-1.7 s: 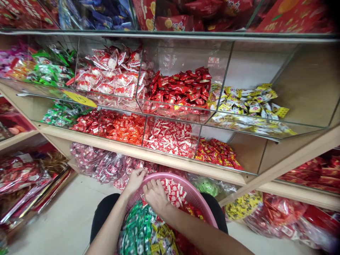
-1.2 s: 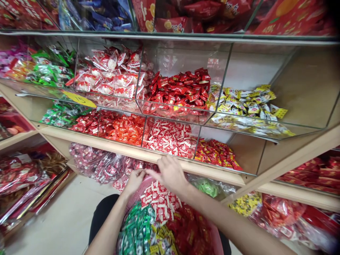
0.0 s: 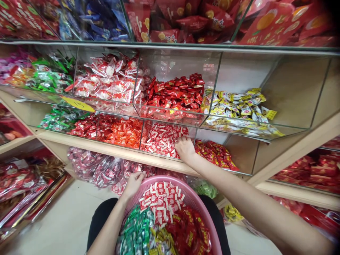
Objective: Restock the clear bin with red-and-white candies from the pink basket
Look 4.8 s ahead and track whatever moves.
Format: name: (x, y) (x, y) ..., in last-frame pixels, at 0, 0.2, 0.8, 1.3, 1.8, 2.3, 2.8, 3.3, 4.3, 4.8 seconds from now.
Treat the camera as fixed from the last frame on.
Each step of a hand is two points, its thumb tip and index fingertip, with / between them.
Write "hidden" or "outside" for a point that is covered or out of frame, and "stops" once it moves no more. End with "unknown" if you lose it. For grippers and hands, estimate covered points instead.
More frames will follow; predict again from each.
pink plastic basket: (168, 221) (168, 222) (167, 231) (167, 230) (167, 228) (167, 227) (168, 222) stops
right hand: (180, 145)/(178, 146) (179, 144)/(178, 146) (158, 193)/(158, 191) (142, 199)/(144, 199) (142, 199)/(144, 199) (145, 194)/(145, 200) (173, 146)/(172, 143) (173, 148)/(172, 144) (156, 163)/(156, 158) (141, 198)/(141, 196)

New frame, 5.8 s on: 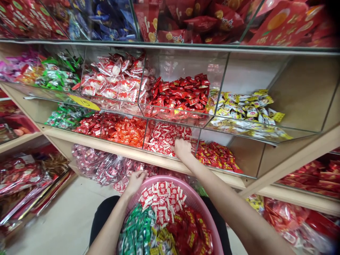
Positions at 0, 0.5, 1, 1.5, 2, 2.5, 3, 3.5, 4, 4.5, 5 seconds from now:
right hand: (172, 146)/(177, 141) (178, 144)/(179, 139) (151, 189)/(152, 185) (144, 193)/(150, 186) (175, 147)/(171, 145) (176, 153)/(173, 151) (179, 155)/(176, 152) (171, 149)/(171, 145) (170, 217)/(168, 209) (168, 221)/(167, 209) (180, 148)/(177, 147)

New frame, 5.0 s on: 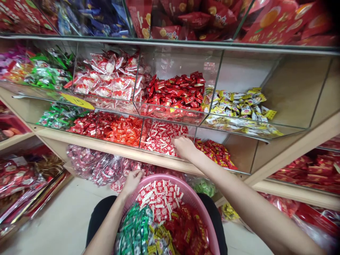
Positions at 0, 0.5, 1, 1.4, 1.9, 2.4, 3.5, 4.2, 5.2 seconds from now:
right hand: (176, 146)/(173, 146) (179, 151)/(175, 148) (176, 150)/(172, 146) (164, 188)/(163, 181) (165, 204)/(159, 196) (157, 179)/(158, 175) (174, 154)/(172, 152) (164, 180)/(164, 179) (161, 195)/(161, 196)

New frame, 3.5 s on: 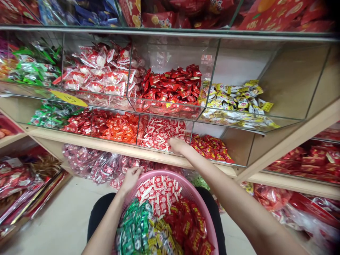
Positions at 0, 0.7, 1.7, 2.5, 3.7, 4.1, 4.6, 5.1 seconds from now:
right hand: (172, 150)/(170, 148) (162, 176)/(162, 175) (160, 190)/(159, 191) (166, 144)/(168, 142) (169, 147)/(168, 143) (169, 146)/(169, 142) (169, 152)/(168, 150) (165, 188)/(162, 184)

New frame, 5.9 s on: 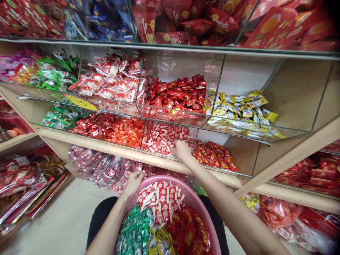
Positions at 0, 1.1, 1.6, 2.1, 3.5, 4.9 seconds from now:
right hand: (173, 147)/(173, 144) (156, 212)/(154, 211) (151, 219)/(153, 219) (150, 196)/(152, 193) (169, 144)/(171, 140) (154, 211)/(153, 206)

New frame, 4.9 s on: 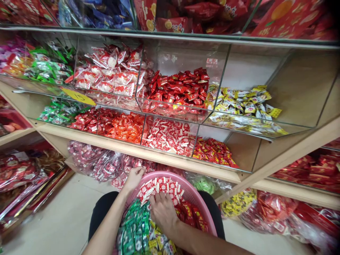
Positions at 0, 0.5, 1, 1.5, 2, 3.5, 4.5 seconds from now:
right hand: (154, 205)/(152, 201) (160, 151)/(159, 149) (173, 140)/(168, 140) (174, 139)/(171, 139) (159, 182)/(158, 178) (159, 189)/(155, 188) (168, 149)/(169, 147)

